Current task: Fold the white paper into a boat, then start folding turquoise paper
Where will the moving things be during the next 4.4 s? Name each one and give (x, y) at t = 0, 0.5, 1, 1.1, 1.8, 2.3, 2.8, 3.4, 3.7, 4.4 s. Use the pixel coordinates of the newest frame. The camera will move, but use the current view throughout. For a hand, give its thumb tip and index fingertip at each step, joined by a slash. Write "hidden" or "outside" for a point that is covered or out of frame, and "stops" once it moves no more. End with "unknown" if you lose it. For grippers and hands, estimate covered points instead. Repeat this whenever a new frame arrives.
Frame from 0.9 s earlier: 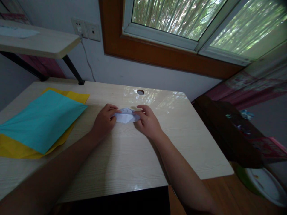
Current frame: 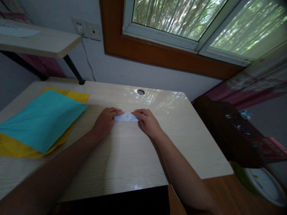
white folded paper boat: (127, 117) (127, 117) (128, 116) (129, 116) (128, 120) (125, 116) (118, 111) (118, 111) (123, 111) (128, 110)
left hand: (113, 118)/(125, 113) (114, 116)/(123, 112) (117, 110)/(117, 101) (121, 115)/(118, 101) (127, 135)/(125, 104) (126, 130)/(120, 101) (123, 115)/(114, 98) (117, 107)/(118, 109) (117, 108)/(116, 107) (123, 113)/(121, 113)
right hand: (141, 120)/(131, 113) (143, 119)/(133, 113) (141, 115)/(136, 109) (142, 115)/(137, 110) (139, 116)/(133, 112) (137, 117)/(131, 113) (132, 120)/(127, 116) (131, 120)/(130, 119) (139, 113)/(140, 111) (139, 112)/(139, 109)

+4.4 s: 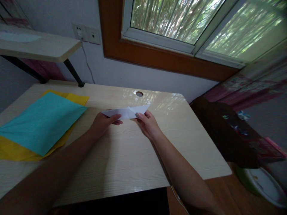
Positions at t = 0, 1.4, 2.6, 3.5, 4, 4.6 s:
white folded paper boat: (127, 112) (133, 114) (126, 110) (129, 112) (122, 116) (126, 123)
left hand: (122, 115)/(120, 115) (125, 119)/(129, 126) (107, 105)/(112, 105) (111, 108)/(116, 108) (107, 106)/(112, 105) (117, 111)/(120, 107)
right hand: (138, 114)/(137, 111) (144, 110)/(143, 115) (139, 115)/(138, 112) (134, 118)/(135, 109) (143, 112)/(141, 106) (133, 120)/(130, 118)

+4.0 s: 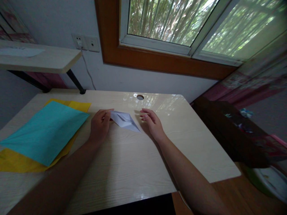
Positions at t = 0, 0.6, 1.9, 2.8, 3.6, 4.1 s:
white folded paper boat: (124, 121) (129, 127) (127, 126) (125, 130) (126, 129) (124, 126)
left hand: (109, 112)/(114, 110) (119, 116)/(122, 112) (125, 124)/(123, 126) (124, 124)/(125, 124) (124, 127)/(124, 123) (125, 125)/(126, 126)
right hand: (145, 115)/(143, 110) (135, 124)/(132, 122) (131, 126)/(134, 127) (131, 129)/(135, 132) (131, 126)/(133, 129) (129, 128)/(129, 128)

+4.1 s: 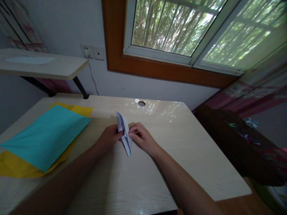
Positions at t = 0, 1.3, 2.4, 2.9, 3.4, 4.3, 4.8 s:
left hand: (125, 132)/(126, 133) (128, 130)/(128, 132) (126, 128)/(125, 132) (123, 125)/(124, 127) (118, 119)/(120, 121) (111, 114)/(117, 117) (120, 122)/(121, 121)
right hand: (130, 135)/(130, 135) (130, 135)/(134, 134) (128, 138)/(133, 136) (128, 139)/(133, 138) (130, 135)/(134, 137) (135, 132)/(136, 128) (141, 129)/(139, 126)

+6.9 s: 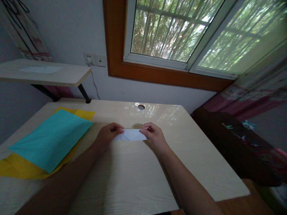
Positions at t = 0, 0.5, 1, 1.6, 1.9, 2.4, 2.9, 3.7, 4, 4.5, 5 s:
white folded paper boat: (130, 135) (131, 134) (130, 137) (128, 130) (128, 129) (131, 132) (132, 131) (133, 128) (133, 126) (135, 125) (135, 122)
left hand: (124, 130)/(123, 129) (123, 129)/(122, 124) (126, 135)/(127, 128) (126, 131)/(125, 123) (126, 130)/(123, 120) (129, 137)/(125, 120) (129, 134)/(125, 121) (126, 131)/(123, 119) (125, 130)/(122, 120) (125, 130)/(121, 121) (123, 128)/(120, 120)
right hand: (140, 130)/(143, 129) (142, 129)/(147, 127) (141, 130)/(145, 129) (146, 124)/(148, 117) (135, 135)/(131, 124) (138, 129)/(131, 125) (145, 124)/(140, 119) (150, 121)/(145, 117) (150, 122)/(145, 117) (152, 120)/(148, 116) (150, 121)/(149, 114)

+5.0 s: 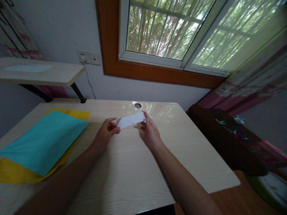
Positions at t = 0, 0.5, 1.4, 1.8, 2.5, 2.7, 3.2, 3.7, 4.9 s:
white folded paper boat: (131, 121) (128, 122) (125, 125) (123, 127) (120, 126) (120, 128) (124, 131) (124, 135) (124, 136)
left hand: (120, 127)/(116, 119) (120, 130)/(120, 120) (115, 124)/(116, 121) (113, 122)/(112, 118) (116, 127)/(114, 118) (117, 128)/(115, 118) (121, 131)/(119, 118) (121, 134)/(120, 119) (120, 134)/(121, 120)
right hand: (147, 119)/(145, 113) (142, 122)/(142, 113) (138, 125)/(141, 114) (136, 127)/(133, 125) (127, 135)/(129, 132) (126, 135)/(127, 128) (129, 133)/(130, 135) (128, 133)/(132, 138) (128, 133)/(132, 138)

